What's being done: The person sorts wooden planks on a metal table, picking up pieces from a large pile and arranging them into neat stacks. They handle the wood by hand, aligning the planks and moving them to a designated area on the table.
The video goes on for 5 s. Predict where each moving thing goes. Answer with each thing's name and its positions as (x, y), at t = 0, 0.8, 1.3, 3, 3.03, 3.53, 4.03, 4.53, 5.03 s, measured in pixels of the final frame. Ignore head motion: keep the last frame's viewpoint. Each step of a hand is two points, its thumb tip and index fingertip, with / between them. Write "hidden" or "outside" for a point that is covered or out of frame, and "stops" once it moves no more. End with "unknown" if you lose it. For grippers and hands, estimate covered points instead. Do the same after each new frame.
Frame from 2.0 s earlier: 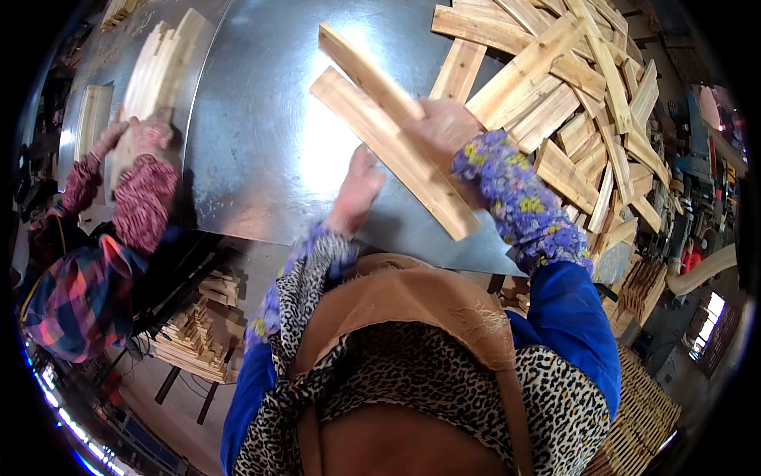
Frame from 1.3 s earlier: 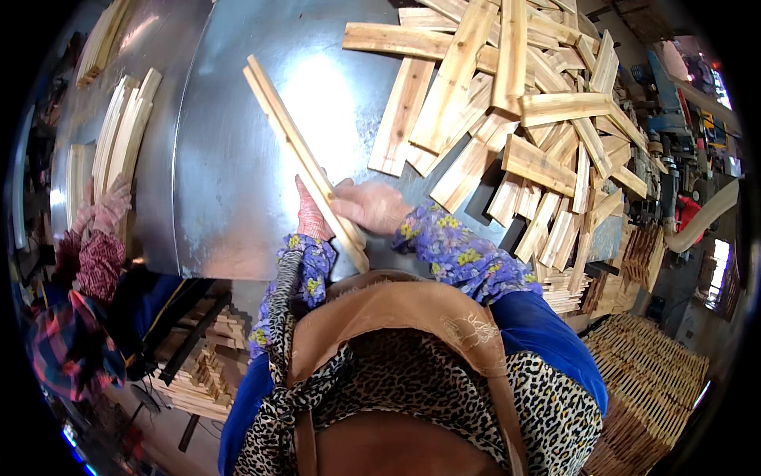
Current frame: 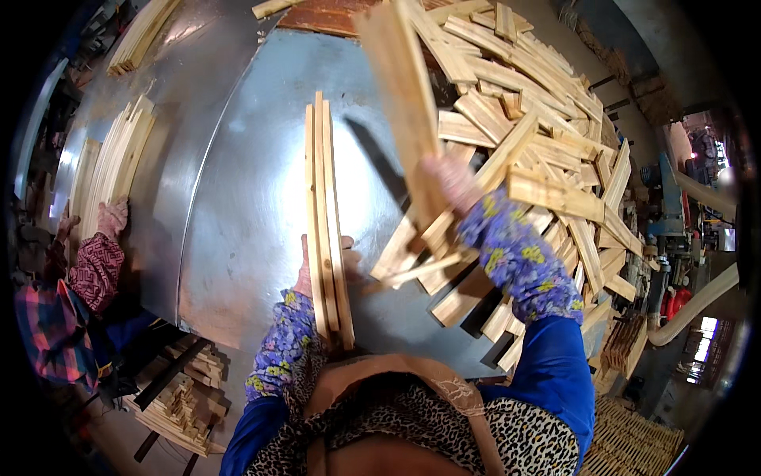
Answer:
bundle of wooden planks: (326, 220) (331, 197) (286, 196) (332, 161) (336, 159) (308, 230) (280, 247) (310, 257) (313, 247)
wooden plank: hidden (435, 73) (342, 185) hidden hidden hidden hidden hidden hidden
wooden plank: hidden hidden hidden hidden hidden (499, 260) (494, 256) (369, 235) hidden
left hand: (302, 231)/(355, 235) (317, 218)/(346, 226) (273, 247)/(249, 218) (359, 240)/(328, 199) (357, 240)/(326, 198) (328, 293)/(310, 267) (269, 293)/(298, 277) (288, 295)/(327, 283) (301, 273)/(329, 283)
right hand: (421, 162)/(416, 159) (441, 55)/(446, 62) (332, 215)/(354, 194) (432, 213)/(434, 188) (427, 217)/(428, 194) (351, 307)/(350, 278) (496, 269)/(482, 228) (356, 148)/(355, 181) (433, 217)/(447, 183)

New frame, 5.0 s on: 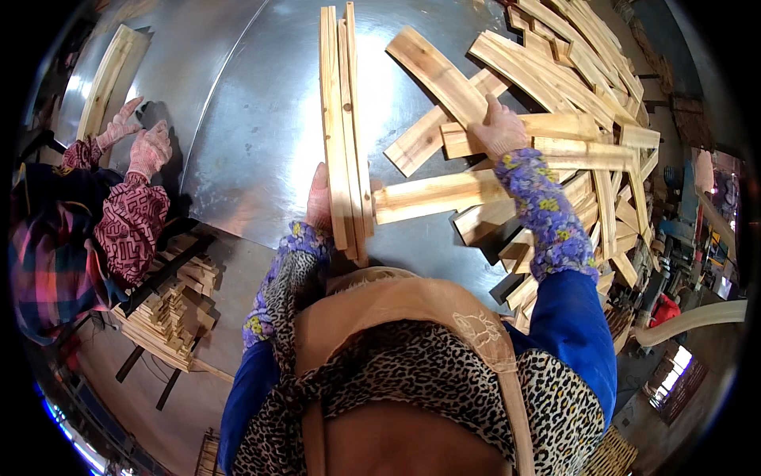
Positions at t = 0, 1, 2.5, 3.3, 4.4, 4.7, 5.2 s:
bundle of wooden planks: (345, 133) (278, 112) (179, 36) hidden hidden hidden hidden
curved wooden plank: hidden (586, 103) (311, 137) outside stops
knotty wooden plank: hidden hidden (416, 130) (450, 120) outside outside outside
long curved wooden plank: hidden hidden outside outside outside (498, 6) (410, 28)
bundle of wooden planks: hidden hidden hidden (465, 43) (431, 116) (434, 113) (439, 119)
left hand: (331, 153)/(361, 168) (272, 202)/(237, 167) (308, 207)/(300, 197) (411, 171)/(407, 135) outside (430, 42)/(412, 6) (408, 44)/(402, 41)
right hand: (474, 124)/(491, 97) (542, 137)/(572, 131) (446, 130)/(443, 127) (503, 95)/(519, 70) (435, 190)/(460, 170) (437, 187)/(457, 174) (448, 155)/(435, 145)

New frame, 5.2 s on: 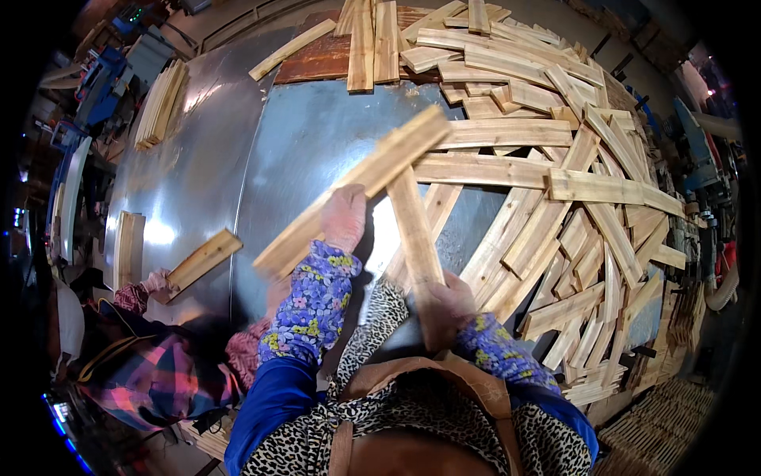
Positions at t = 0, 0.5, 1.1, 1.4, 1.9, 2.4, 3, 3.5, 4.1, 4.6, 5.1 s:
long curved wooden plank: (353, 190) (227, 239) hidden hidden hidden hidden hidden hidden hidden hidden hidden
bundle of wooden planks: (416, 248) (349, 270) (393, 276) (392, 283) (407, 288) (400, 282) (398, 253) (395, 255) (369, 264) (414, 272) (458, 283)
wooden plank: hidden (483, 136) (483, 136) (483, 136) (483, 136) (483, 136) (483, 136) (445, 182) hidden hidden hidden
wooden plank: hidden hidden hidden hidden hidden hidden hidden (519, 138) (488, 170) hidden hidden
left hand: (365, 194)/(362, 188) (341, 263)/(348, 266) (372, 259)/(394, 260) (378, 269)/(398, 279) (393, 283)/(411, 288) (367, 281)/(404, 286) (376, 251)/(415, 234) (364, 256)/(414, 239) (377, 292)/(366, 266) (412, 311)/(370, 271) (442, 347)/(410, 302)
right hand: (431, 278)/(422, 269) (523, 210)/(514, 171) (444, 243)/(463, 227) (511, 251)/(540, 236) (525, 247)/(559, 233) (443, 255)/(446, 230) (406, 236)/(414, 234) (449, 208)/(465, 207) (509, 194)/(507, 167) (419, 242)/(417, 235) (454, 276)/(478, 265)

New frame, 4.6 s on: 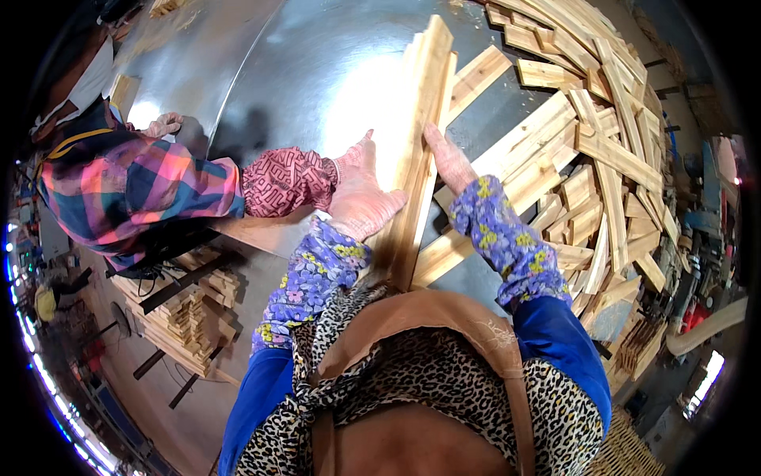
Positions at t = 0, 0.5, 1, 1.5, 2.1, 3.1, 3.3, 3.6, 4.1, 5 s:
bundle of wooden planks: (410, 155) (455, 179) (304, 162) (295, 179) (282, 174) (184, 83) (184, 83) (184, 83) hidden hidden
yellowish wooden plank: (476, 228) (476, 228) (476, 228) (472, 226) (378, 197) (321, 141) (322, 135) (329, 129) (312, 134) (280, 143)
short wooden plank: hidden hidden (587, 138) (587, 138) (587, 138) (395, 59) (410, 65) (542, 135) (550, 334) hidden
curved wooden plank: hidden hidden hidden hidden hidden hidden hidden hidden (545, 107) (536, 144)
left hand: (398, 195)/(362, 141) (419, 250)/(396, 191) (311, 250)/(267, 214) (319, 248)/(305, 219) (316, 238)/(308, 210) (346, 213)/(315, 187) (343, 211)/(314, 184) (344, 198)/(320, 165) (478, 127)/(484, 75) (513, 178)/(503, 176)
right hand: (424, 124)/(421, 125) (449, 177)/(474, 179) (426, 253)/(425, 238) (460, 218)/(476, 212) (380, 198)/(388, 182) (413, 51)/(383, 32) (430, 67)/(407, 45) (564, 164)/(587, 154) (558, 345)/(551, 346) (607, 313)/(608, 311)

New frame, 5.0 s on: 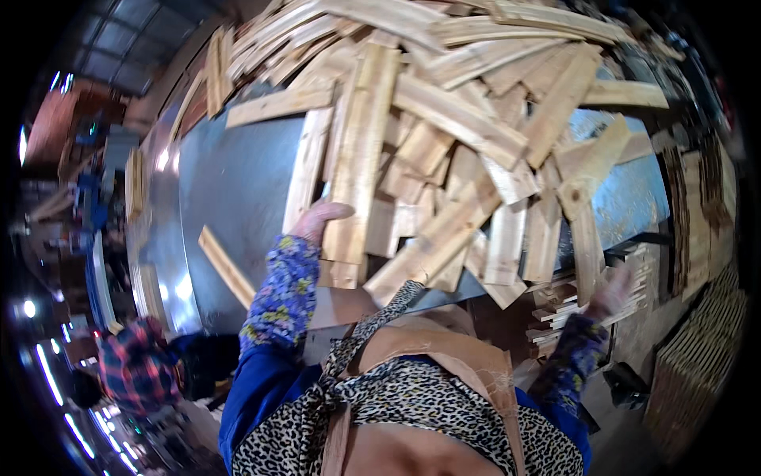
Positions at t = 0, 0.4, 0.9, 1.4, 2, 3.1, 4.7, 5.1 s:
curved wooden plank: (361, 155) (328, 181) (238, 240) (236, 252) (236, 252) (245, 259) (233, 286) (233, 286)
bundle of wooden planks: hidden (304, 172) (280, 204) (295, 203) (276, 204) (284, 217) (265, 217) (270, 222)
wooden plank: hidden hidden (232, 144) (264, 105) hidden hidden hidden hidden
left hand: (347, 206)/(355, 203) (308, 224)/(319, 209) (303, 256)/(308, 245) (304, 226)/(308, 216) (270, 217)/(285, 207) (282, 288)/(260, 279) (272, 224)/(283, 215) (271, 239)/(286, 224)
right hand: (623, 272)/(631, 265) (336, 179)/(344, 178) (245, 245)/(257, 235) (329, 96)/(321, 71) (287, 236)/(314, 227) (291, 230)/(299, 217) (285, 153)/(281, 129) (286, 212)/(288, 195)

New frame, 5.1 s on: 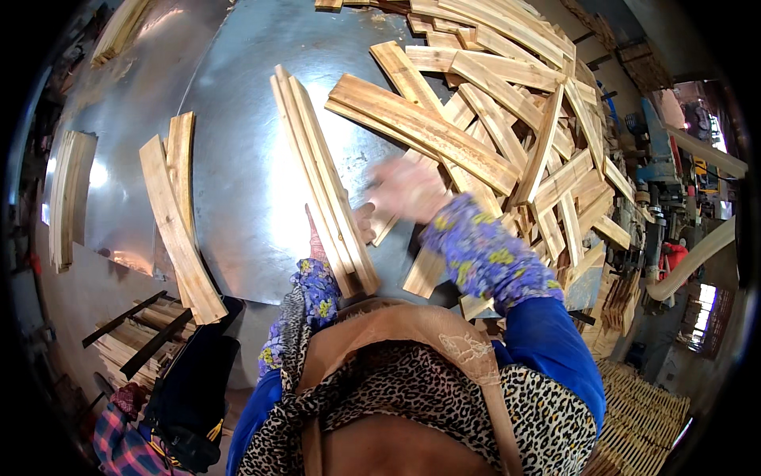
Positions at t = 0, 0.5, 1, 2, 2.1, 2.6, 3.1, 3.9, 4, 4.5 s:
bundle of wooden planks: (323, 181) (330, 181) (313, 188) (306, 190) (305, 191) (316, 210) (299, 192) (277, 177) (278, 172) (310, 174)
long curved wooden plank: (434, 113) (434, 113) (328, 131) (364, 131) (365, 96) (183, 198) (186, 180) hidden hidden hidden
pale wooden plank: hidden hidden hidden hidden hidden hidden (376, 125) (404, 139) (394, 100) hidden
wooden plank: hidden hidden hidden hidden hidden hidden (520, 138) (520, 138) (520, 138) (524, 122)
left hand: (313, 203)/(348, 197) (307, 204)/(349, 201) (297, 215)/(331, 211) (318, 227)/(324, 219) (322, 226)/(323, 215) (327, 234)/(322, 220) (305, 234)/(317, 226) (281, 210)/(275, 195) (279, 212)/(269, 193) (316, 231)/(289, 194)
right hand: (383, 189)/(384, 169) (363, 204)/(376, 203) (336, 167)/(356, 126) (387, 132)/(392, 123) (386, 93)/(388, 80) (186, 160)/(169, 153) (393, 170)/(407, 141) (400, 210)/(425, 175) (388, 158)/(415, 126) (485, 110)/(521, 104)

